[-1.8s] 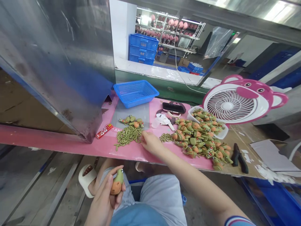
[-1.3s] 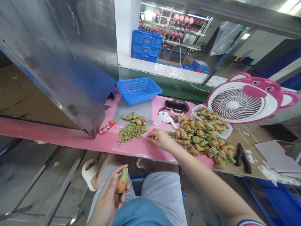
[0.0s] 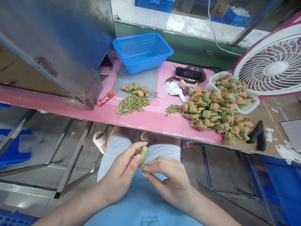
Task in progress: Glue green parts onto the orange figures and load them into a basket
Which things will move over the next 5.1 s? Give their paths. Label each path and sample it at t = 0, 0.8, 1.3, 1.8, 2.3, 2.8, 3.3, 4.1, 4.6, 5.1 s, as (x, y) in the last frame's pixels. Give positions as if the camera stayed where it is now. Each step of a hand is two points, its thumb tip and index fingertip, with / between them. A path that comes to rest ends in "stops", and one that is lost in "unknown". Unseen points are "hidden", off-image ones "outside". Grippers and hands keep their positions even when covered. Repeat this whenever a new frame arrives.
orange and green toy figure: (142, 155) (144, 157) (132, 156) (127, 161) (112, 142) (125, 142) (136, 155) stops
translucent glue bottle: (164, 92) (164, 92) (164, 92) (164, 92) (162, 92) (173, 119) (174, 132) (179, 188) (181, 188) (181, 186)
small curved green part: (145, 171) (144, 170) (137, 167) (132, 171) (127, 151) (123, 136) (133, 145) stops
left hand: (141, 153)/(147, 144) (140, 156)/(148, 149) (140, 174)/(144, 141) (135, 174)/(138, 142) (102, 139)/(121, 133) (121, 134)/(131, 130) (131, 143)/(142, 145) (132, 144)/(143, 146) (133, 146)/(142, 147) (135, 145)/(143, 147)
right hand: (144, 173)/(145, 175) (143, 173)/(146, 176) (145, 170)/(158, 173) (161, 118)/(166, 118) (159, 97)/(163, 92) (171, 117)/(175, 110) unknown

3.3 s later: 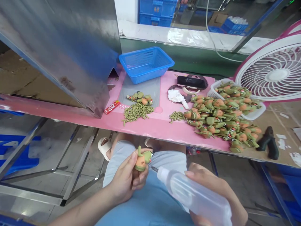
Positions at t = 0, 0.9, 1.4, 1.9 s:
translucent glue bottle: (178, 139) (185, 194) (187, 194) (187, 191)

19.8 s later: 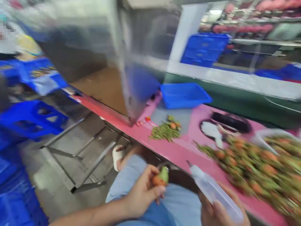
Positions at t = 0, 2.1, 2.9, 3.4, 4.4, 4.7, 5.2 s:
translucent glue bottle: (215, 193) (224, 220) (215, 191) (204, 125) (199, 127) stops
orange and green toy figure: (161, 179) (163, 185) (155, 165) (154, 165) (155, 174) (157, 173) (164, 182)
small curved green part: hidden hidden hidden hidden (180, 140) (177, 166) (172, 192)
left hand: (168, 191)/(159, 180) (166, 192)/(164, 181) (158, 170)/(154, 163) (158, 169)/(152, 164) (158, 176)/(154, 173) (158, 174)/(158, 171) (161, 188)/(168, 177)
right hand: (211, 195)/(208, 181) outside/(220, 219) (210, 200)/(204, 187) (197, 128)/(204, 123) (180, 141)/(180, 141) (178, 168)/(178, 167) (172, 197)/(176, 197)

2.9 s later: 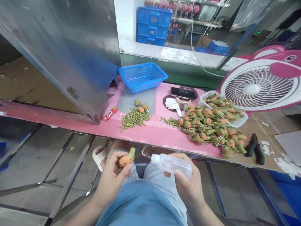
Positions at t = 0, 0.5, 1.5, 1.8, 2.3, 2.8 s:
translucent glue bottle: (172, 165) (163, 103) (159, 106) stops
orange and green toy figure: (127, 159) (125, 160) (128, 167) (130, 166) (137, 172) (138, 174)
small curved green part: hidden hidden (148, 123) (147, 151) (143, 181) (143, 181)
left hand: (130, 163)/(126, 157) (129, 163)/(124, 159) (130, 170)/(129, 166) (129, 168)/(131, 163) (136, 180)/(140, 166) (138, 181)/(141, 169)
right hand: (175, 168)/(170, 158) (160, 108)/(164, 101) (148, 124)/(148, 124) (148, 152)/(147, 150) (144, 185)/(148, 183) (145, 184)/(148, 185)

